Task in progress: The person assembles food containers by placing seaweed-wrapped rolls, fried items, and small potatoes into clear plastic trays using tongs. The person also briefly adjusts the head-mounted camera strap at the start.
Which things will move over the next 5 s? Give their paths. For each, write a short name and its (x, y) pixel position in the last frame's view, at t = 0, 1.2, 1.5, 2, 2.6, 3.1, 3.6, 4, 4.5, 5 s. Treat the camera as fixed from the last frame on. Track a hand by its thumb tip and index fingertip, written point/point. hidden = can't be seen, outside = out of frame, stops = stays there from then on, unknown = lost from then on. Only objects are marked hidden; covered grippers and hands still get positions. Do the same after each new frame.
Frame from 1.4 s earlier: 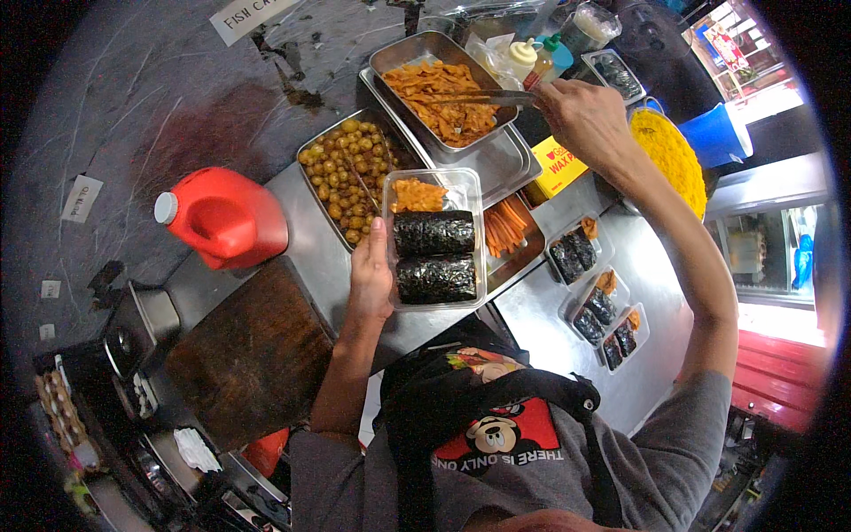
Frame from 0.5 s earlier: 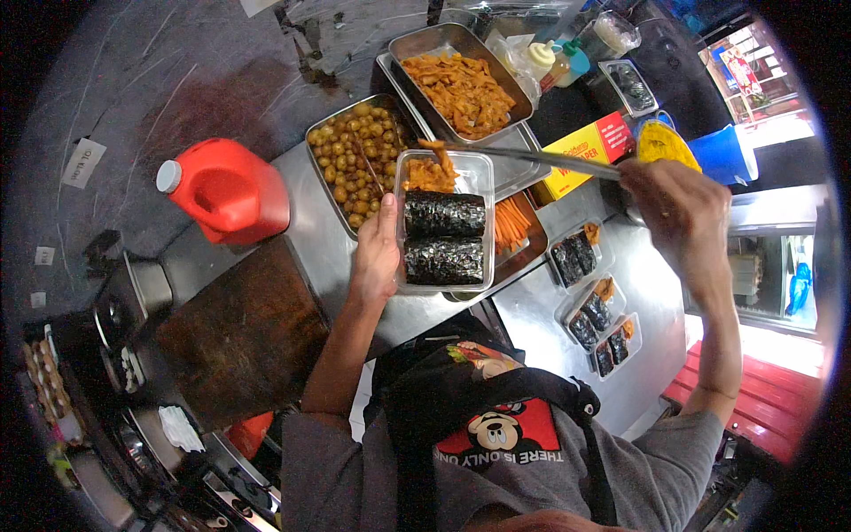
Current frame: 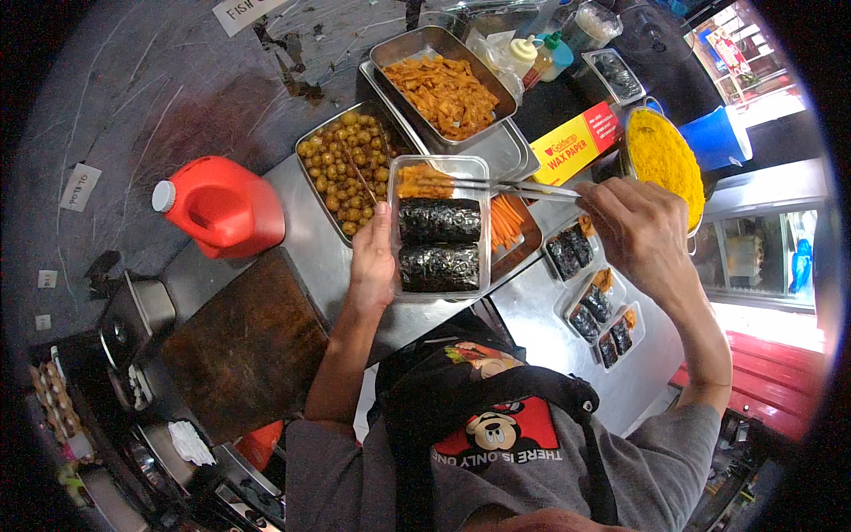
clear plastic tray of seaweed rolls: (439, 229) (325, 307) (334, 308) (351, 299) (343, 280) (340, 277) (336, 283) (340, 277) (333, 283) (331, 286)
silver metal tongs: (512, 188) (487, 109) stops
sauce-stained metal tongs: (366, 173) (375, 184) (383, 191) (395, 200) (349, 232) (359, 214) (358, 200) (330, 240) (371, 226) (366, 206)
left hand: (377, 203)/(412, 205) (278, 309)/(302, 298) (288, 316)/(311, 302) (304, 298)/(329, 298) (297, 276)/(321, 274) (296, 275)/(318, 269) (291, 282)/(314, 278) (294, 275)/(316, 272) (286, 280)/(310, 278) (286, 283)/(308, 279)
right hand: (598, 206)/(595, 193) (379, 212)/(410, 190) (417, 215)/(432, 185) (434, 208)/(437, 204) (436, 244)/(433, 215) (424, 225)/(424, 199) (423, 200)/(425, 192) (421, 248)/(411, 215) (459, 221)/(448, 204) (424, 178)/(425, 174)

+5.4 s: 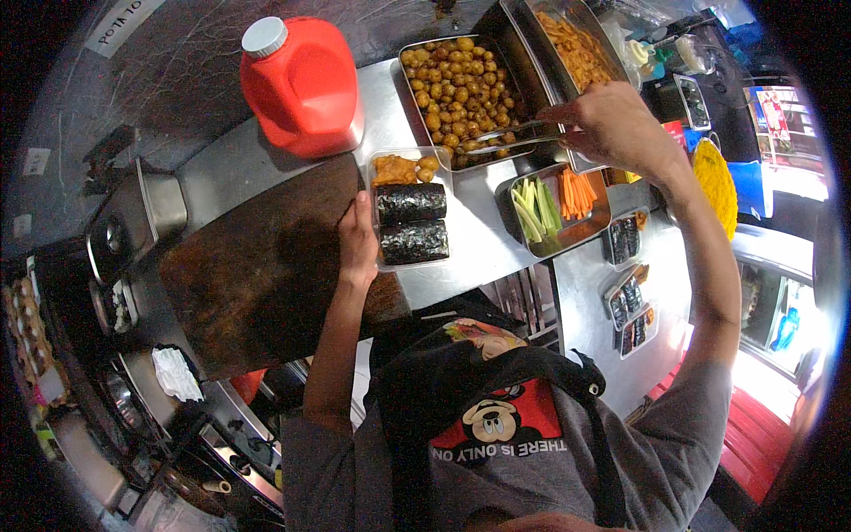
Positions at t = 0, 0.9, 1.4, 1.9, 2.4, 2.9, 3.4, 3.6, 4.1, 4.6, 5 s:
clear plastic tray of seaweed rolls: (410, 209) (409, 212) (398, 217) (395, 219) (395, 218) (394, 210) (396, 214) (395, 214) (381, 223) (387, 223) (388, 226)
sauce-stained metal tongs: (516, 136) (545, 123) (513, 146) (499, 115) (459, 88) (493, 93) (507, 72) (472, 59) (520, 129) (511, 157) (528, 151)
left hand: (359, 193)/(384, 197) (355, 197)/(378, 199) (343, 203)/(367, 205) (341, 207)/(364, 207) (338, 206)/(363, 206) (338, 199)/(365, 202) (341, 201)/(367, 206) (341, 200)/(366, 206) (329, 214)/(349, 208) (337, 220)/(354, 210) (336, 222)/(355, 216)
right hand: (571, 135)/(545, 114) (587, 141)/(572, 109) (551, 164)/(544, 140) (540, 137)/(543, 118) (490, 108)/(500, 97) (532, 114)/(528, 95) (539, 91)/(538, 75) (497, 70)/(497, 64) (560, 148)/(551, 125) (551, 179)/(552, 161) (568, 172)/(562, 155)

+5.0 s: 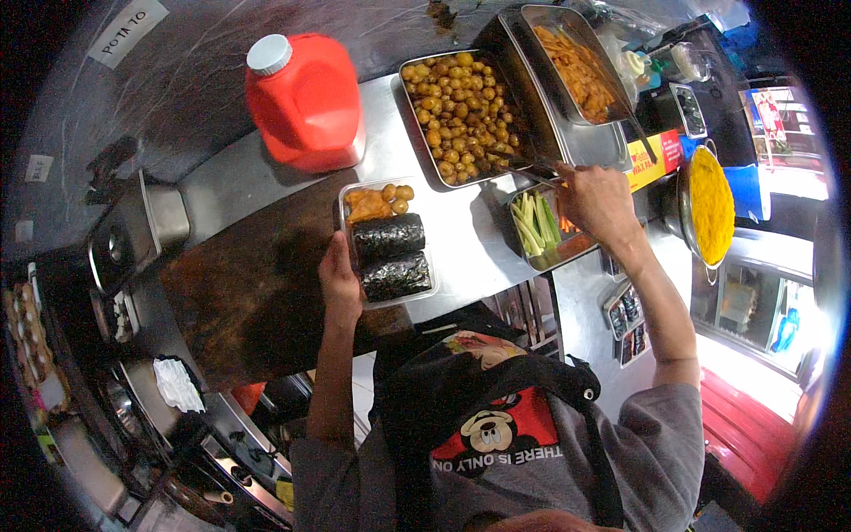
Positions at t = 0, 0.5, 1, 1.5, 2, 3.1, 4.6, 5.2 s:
clear plastic tray of seaweed rolls: (388, 242) (399, 238) (410, 226) (412, 224) (397, 230) (439, 221) (620, 386) (633, 384)
sauce-stained metal tongs: (525, 166) (520, 159) (509, 186) (503, 186) (530, 153) (549, 195) (647, 403) (646, 396)
left hand: (337, 238)/(355, 232) (350, 227)/(368, 223) (356, 213)/(378, 216) (358, 212)/(380, 208) (339, 221)/(364, 220) (382, 193)/(407, 193) (627, 364)/(615, 360) (640, 316)/(638, 306)
right hand: (564, 186)/(559, 169) (543, 171)/(517, 151) (566, 204)/(548, 171) (567, 206)/(549, 175) (587, 183)/(574, 156) (602, 240)/(598, 204) (630, 407)/(632, 400) (627, 400)/(630, 398)

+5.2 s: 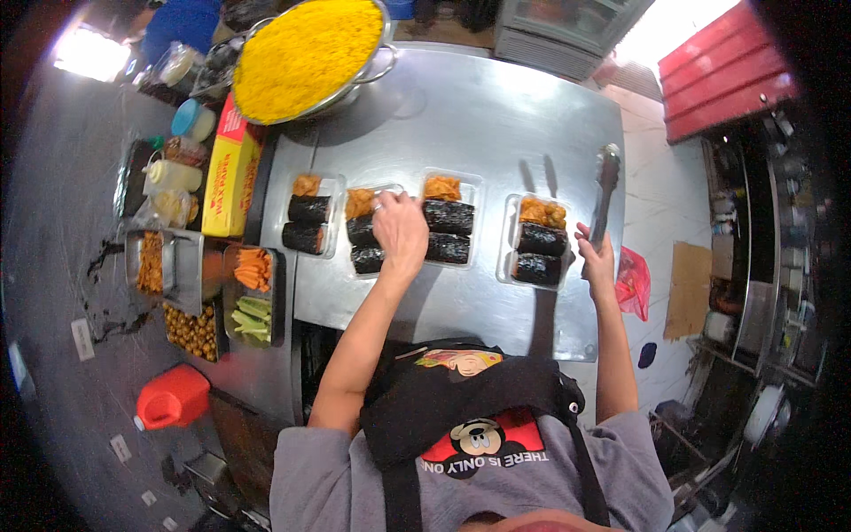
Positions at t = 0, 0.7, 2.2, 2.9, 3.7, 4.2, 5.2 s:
clear plastic tray of seaweed rolls: (448, 219) (467, 229) (266, 385) (254, 382) (249, 382) (249, 382) (250, 396)
sauce-stained metal tongs: (602, 202) (595, 139) (205, 359) (190, 336) (188, 355) (204, 369) (204, 341)
left hand: (420, 200)/(406, 196) (440, 201)/(432, 202) (248, 397)/(259, 382) (238, 397)/(251, 379) (234, 397)/(247, 381) (233, 398)/(246, 379) (237, 410)/(247, 394)
right hand: (581, 240)/(586, 229) (581, 209)/(591, 184) (205, 355)/(199, 342) (193, 327)/(184, 320) (184, 347)/(179, 337) (199, 359)/(192, 350) (204, 330)/(194, 320)

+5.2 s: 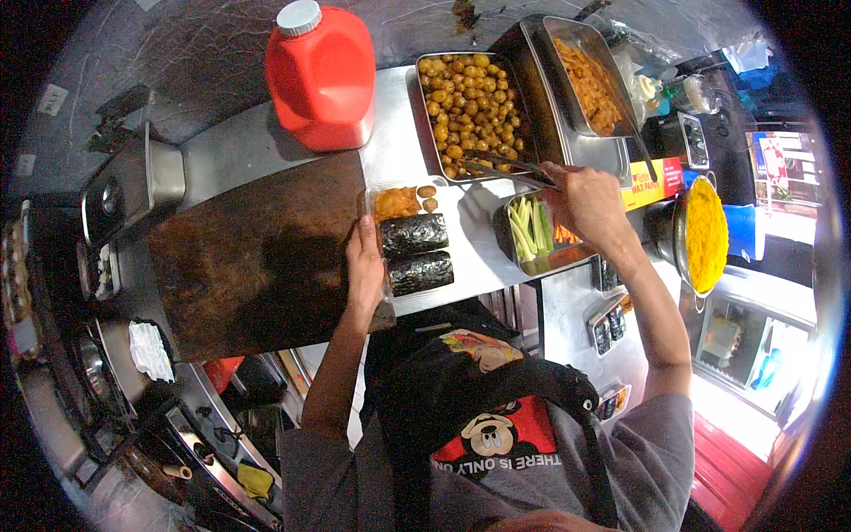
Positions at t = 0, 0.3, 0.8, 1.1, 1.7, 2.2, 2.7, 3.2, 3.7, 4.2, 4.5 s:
clear plastic tray of seaweed rolls: (414, 239) (409, 235) (414, 231) (414, 226) (420, 222) (427, 226) (420, 225) (414, 230) (417, 221) (423, 221) (426, 222)
sauce-stained metal tongs: (508, 168) (534, 129) (528, 99) (527, 96) (513, 181) (506, 182) (551, 121) (522, 75) (520, 151) (509, 188) (506, 196)
left hand: (364, 216)/(386, 217) (358, 214)/(379, 215) (364, 209)/(385, 210) (364, 204)/(385, 204) (369, 197)/(389, 197) (375, 200)/(395, 202) (367, 198)/(389, 201) (363, 204)/(385, 206) (365, 197)/(386, 199) (370, 193)/(394, 194) (373, 194)/(394, 198)
right hand: (553, 192)/(550, 164) (571, 152)/(576, 143) (554, 115)/(560, 118) (553, 108)/(557, 110) (569, 209)/(563, 185) (565, 215)/(556, 183) (585, 151)/(588, 137) (547, 83)/(551, 83) (572, 172)/(567, 157) (560, 219)/(556, 197) (556, 224)/(549, 199)

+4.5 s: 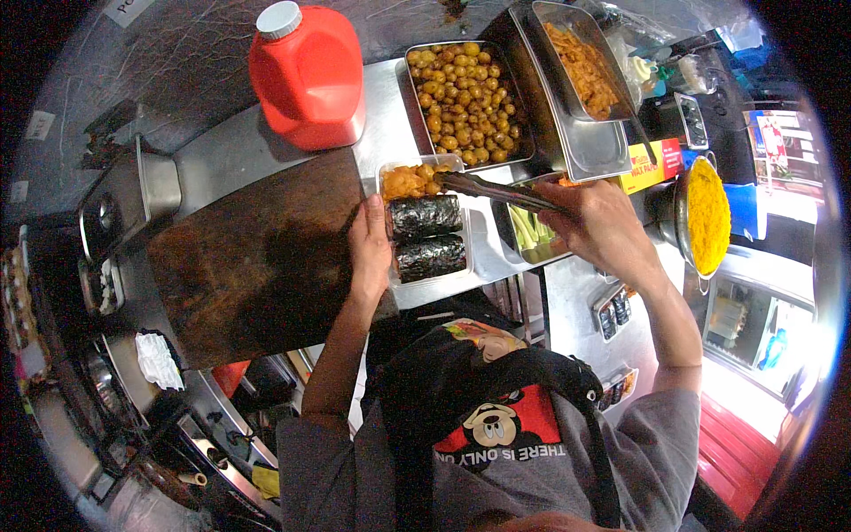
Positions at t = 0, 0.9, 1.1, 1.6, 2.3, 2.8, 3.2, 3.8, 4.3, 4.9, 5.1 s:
clear plastic tray of seaweed rolls: (424, 221) (421, 226) (418, 226) (419, 218) (432, 220) (487, 241) (562, 309) (604, 352) (615, 360) stops
sauce-stained metal tongs: (503, 192) (517, 69) (514, 68) (517, 81) (515, 196) (582, 250) (701, 358) (625, 396) (628, 394) (651, 396) (663, 382)
left hand: (369, 196)/(390, 198) (369, 201)/(390, 201) (365, 204)/(388, 203) (363, 194)/(388, 195) (375, 186)/(401, 188) (452, 191)/(474, 199) (569, 264)/(564, 270) (622, 329)/(611, 329) (630, 344)/(626, 333) (610, 284)/(598, 277) (612, 281)/(601, 275)
right hand: (555, 218)/(547, 192) (549, 74)/(561, 75) (547, 77)/(556, 78) (546, 88)/(554, 92) (574, 240)/(573, 205) (616, 308)/(622, 280) (682, 385)/(682, 367) (603, 400)/(604, 401) (605, 397)/(609, 398) (627, 400)/(629, 403) (638, 390)/(641, 392)

